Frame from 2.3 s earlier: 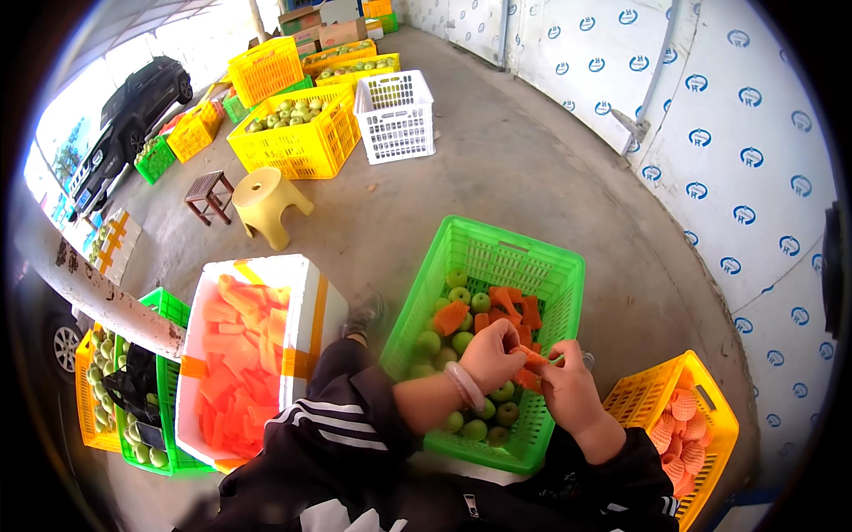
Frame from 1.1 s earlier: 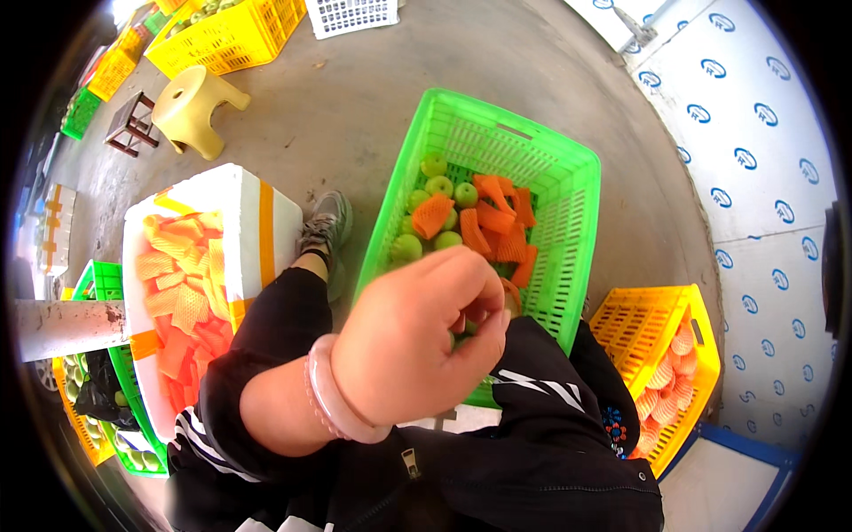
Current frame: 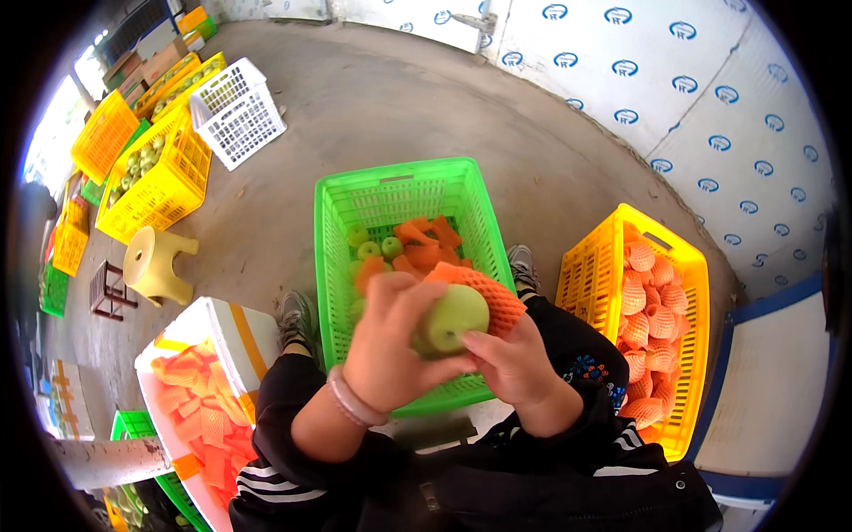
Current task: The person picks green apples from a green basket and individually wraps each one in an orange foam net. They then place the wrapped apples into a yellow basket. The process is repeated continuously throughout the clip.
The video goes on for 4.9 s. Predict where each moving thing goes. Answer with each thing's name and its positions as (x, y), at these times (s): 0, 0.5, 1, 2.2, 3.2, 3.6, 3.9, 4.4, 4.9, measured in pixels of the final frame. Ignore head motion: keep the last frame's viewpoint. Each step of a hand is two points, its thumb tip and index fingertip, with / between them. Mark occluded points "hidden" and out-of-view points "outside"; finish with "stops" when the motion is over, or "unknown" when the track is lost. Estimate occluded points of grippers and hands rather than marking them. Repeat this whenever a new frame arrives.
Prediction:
orange foam net: (482, 295) (490, 367) (508, 311) (640, 326) hidden hidden hidden hidden hidden
green apple: (453, 318) (522, 405) (507, 314) (640, 326) hidden hidden hidden hidden hidden
left hand: (449, 342)/(431, 281) (463, 381)/(490, 355) (472, 362)/(478, 332) (463, 362)/(455, 303) (426, 398)/(430, 370) (432, 385)/(430, 351) (420, 372)/(409, 349) (420, 393)/(413, 371) (403, 357)/(393, 341)
right hand: (467, 337)/(450, 276) (566, 401)/(491, 350) (523, 320)/(519, 277) (637, 321)/(641, 304) (430, 310)/(421, 301) (414, 273)/(417, 267) (435, 269)/(436, 266) (457, 296)/(456, 279) (437, 296)/(437, 287)

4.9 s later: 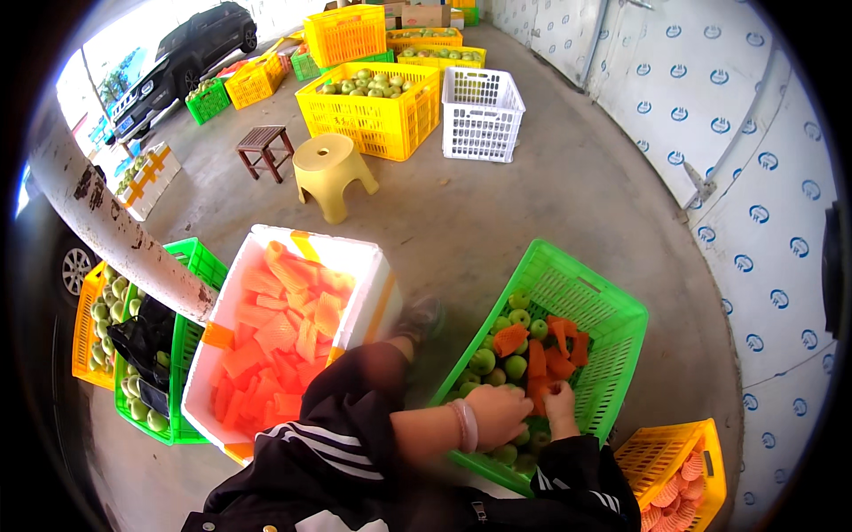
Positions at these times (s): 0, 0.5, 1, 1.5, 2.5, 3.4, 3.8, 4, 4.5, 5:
orange foam net: (542, 392) (545, 391) (539, 385) (526, 365) (535, 418) (553, 354) (568, 418) (550, 442) (548, 376) (553, 387)
green apple: hidden hidden hidden hidden hidden (535, 367) (585, 442) (570, 461) (547, 382) (553, 388)
left hand: (519, 428)/(520, 411) (547, 383)/(543, 383) (529, 381)/(525, 372) (522, 381)/(524, 367) (493, 370)/(497, 350) (541, 365)/(520, 351) (549, 384)/(557, 398) (537, 446)/(561, 431) (537, 408)/(540, 382) (537, 405)/(569, 371)
right hand: (545, 394)/(550, 387) (555, 391)/(566, 361) (537, 384)/(552, 359) (530, 398)/(525, 395) (522, 421)/(531, 404) (531, 379)/(542, 352) (599, 432)/(583, 392) (574, 459)/(552, 418) (556, 389)/(574, 358) (573, 382)/(567, 353)

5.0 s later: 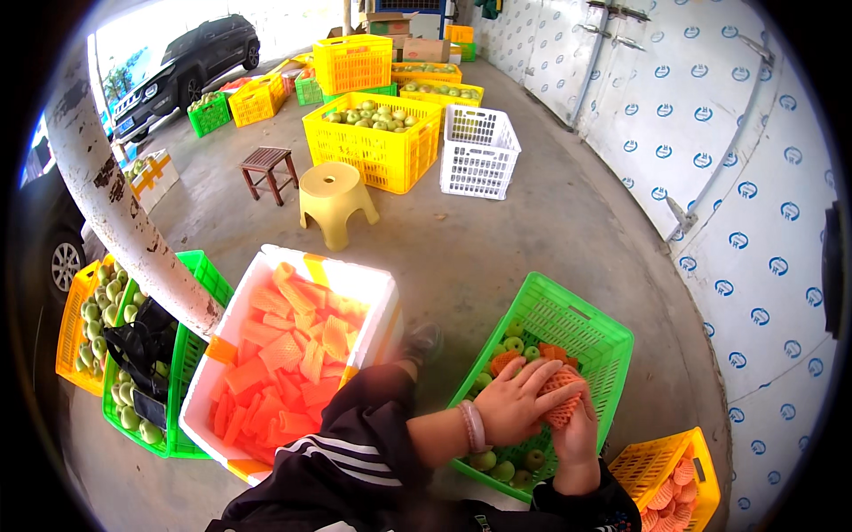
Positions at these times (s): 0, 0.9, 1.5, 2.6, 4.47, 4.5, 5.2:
orange foam net: (560, 395) (560, 401) (681, 478) hidden hidden hidden hidden
green apple: (560, 396) (559, 403) (681, 478) hidden hidden hidden hidden
orange foam net: (534, 415) (534, 415) (534, 415) (540, 394) (534, 396) (533, 395) (533, 379)
left hand: (547, 411)/(576, 378) (533, 431)/(548, 365) (519, 456)/(531, 440) (524, 461)/(527, 447) (527, 383)/(520, 377) (529, 385)/(522, 378) (537, 412)/(542, 399)
right hand: (576, 391)/(570, 367) (571, 398)/(584, 371) (680, 487)/(690, 473) (552, 401)/(552, 401) (546, 405)/(540, 398) (544, 408)/(538, 400) (567, 391)/(539, 379)

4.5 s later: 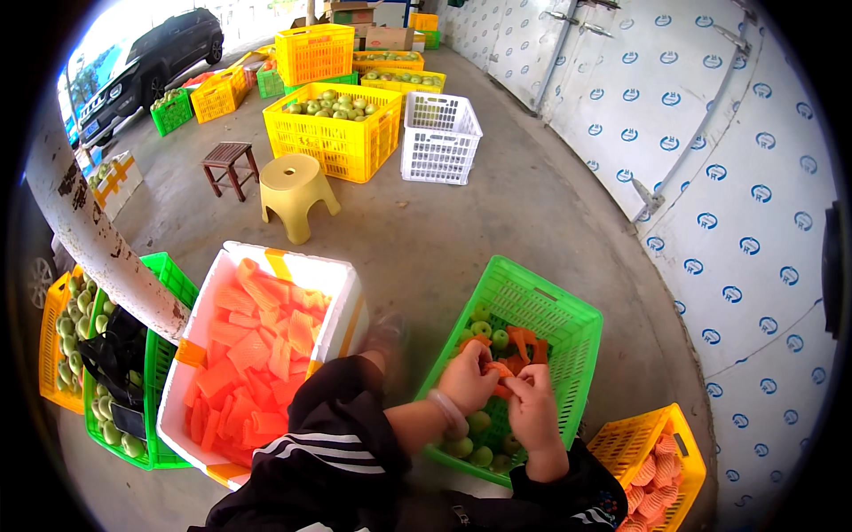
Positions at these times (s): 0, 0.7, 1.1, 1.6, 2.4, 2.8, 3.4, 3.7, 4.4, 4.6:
orange foam net: (501, 379) (509, 361) (512, 402) (504, 404) (526, 354) (544, 372) (523, 353) (548, 349) (522, 362) (540, 373)
green apple: hidden hidden hidden hidden (510, 371) (527, 421) (515, 381) (533, 361) (498, 371) (508, 374)
left hand: (496, 369)/(488, 362) (506, 396)/(509, 382) (478, 353)/(480, 341) (493, 375)/(494, 367) (516, 370)/(504, 356) (516, 381)/(539, 388) (490, 367)/(484, 360) (507, 397)/(517, 372) (507, 364)/(506, 345) (501, 366)/(506, 351)
right hand: (513, 391)/(506, 383) (535, 373)/(504, 362) (490, 413)/(502, 403) (487, 411)/(492, 404) (502, 395)/(520, 357) (547, 433)/(529, 379) (530, 393)/(530, 355) (532, 373)/(552, 350) (491, 399)/(520, 354) (492, 410)/(527, 354)

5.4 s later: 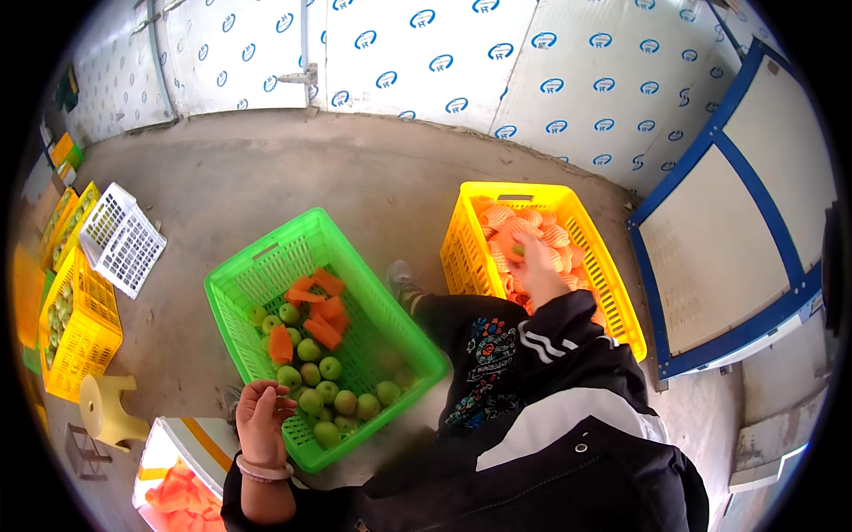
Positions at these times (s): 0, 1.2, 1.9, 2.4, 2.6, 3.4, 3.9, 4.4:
orange foam net: hidden (330, 331) (259, 361) (274, 379) (264, 380) (309, 338) (390, 352) (292, 327)
left hand: (266, 389)/(271, 385) (231, 396)/(247, 394) (269, 368)/(259, 356) (269, 369)/(267, 368) (261, 370)/(255, 368) (335, 395)/(323, 384) (367, 410)/(359, 409) (305, 371)/(272, 353)
right hand: (515, 233)/(520, 231) (341, 352)/(341, 334) (278, 366)/(265, 345) (292, 377)/(272, 356) (300, 389)/(282, 379) (318, 351)/(315, 344) (388, 361)/(384, 354) (305, 293)/(282, 310)

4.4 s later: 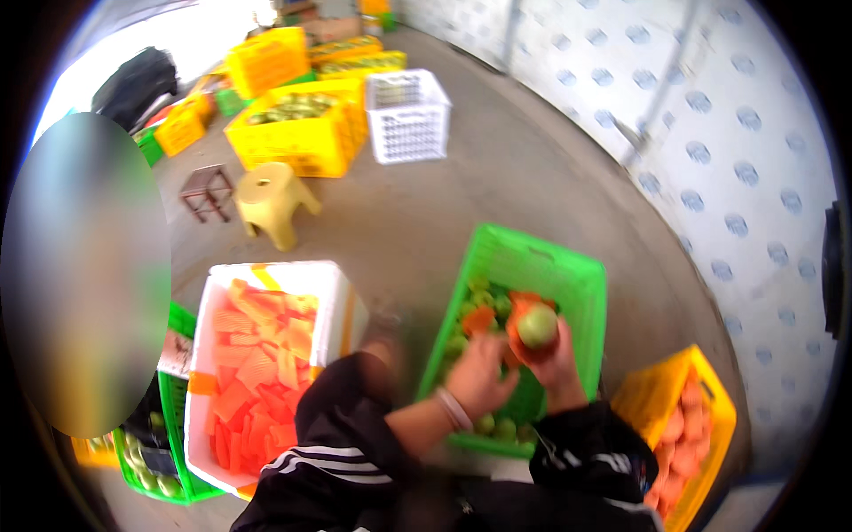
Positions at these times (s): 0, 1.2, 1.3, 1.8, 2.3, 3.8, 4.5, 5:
orange foam net: (528, 332) (518, 394) (512, 405) (511, 351) (513, 341) (664, 416) hidden hidden
green apple: (538, 326) (542, 417) (536, 427) (506, 375) (513, 345) (663, 416) hidden hidden
left hand: (515, 375)/(509, 340) (505, 384)/(529, 378) (502, 409)/(522, 397) (483, 354)/(474, 349) (496, 352)/(504, 355) (478, 366)/(490, 356) (470, 363)/(476, 360) (394, 326)/(409, 312)
right hand: (558, 320)/(527, 311) (530, 418)/(506, 374) (533, 428)/(502, 392) (508, 390)/(510, 342) (515, 373)/(534, 326) (686, 416)/(683, 395) (689, 510)/(675, 501) (551, 352)/(552, 340)

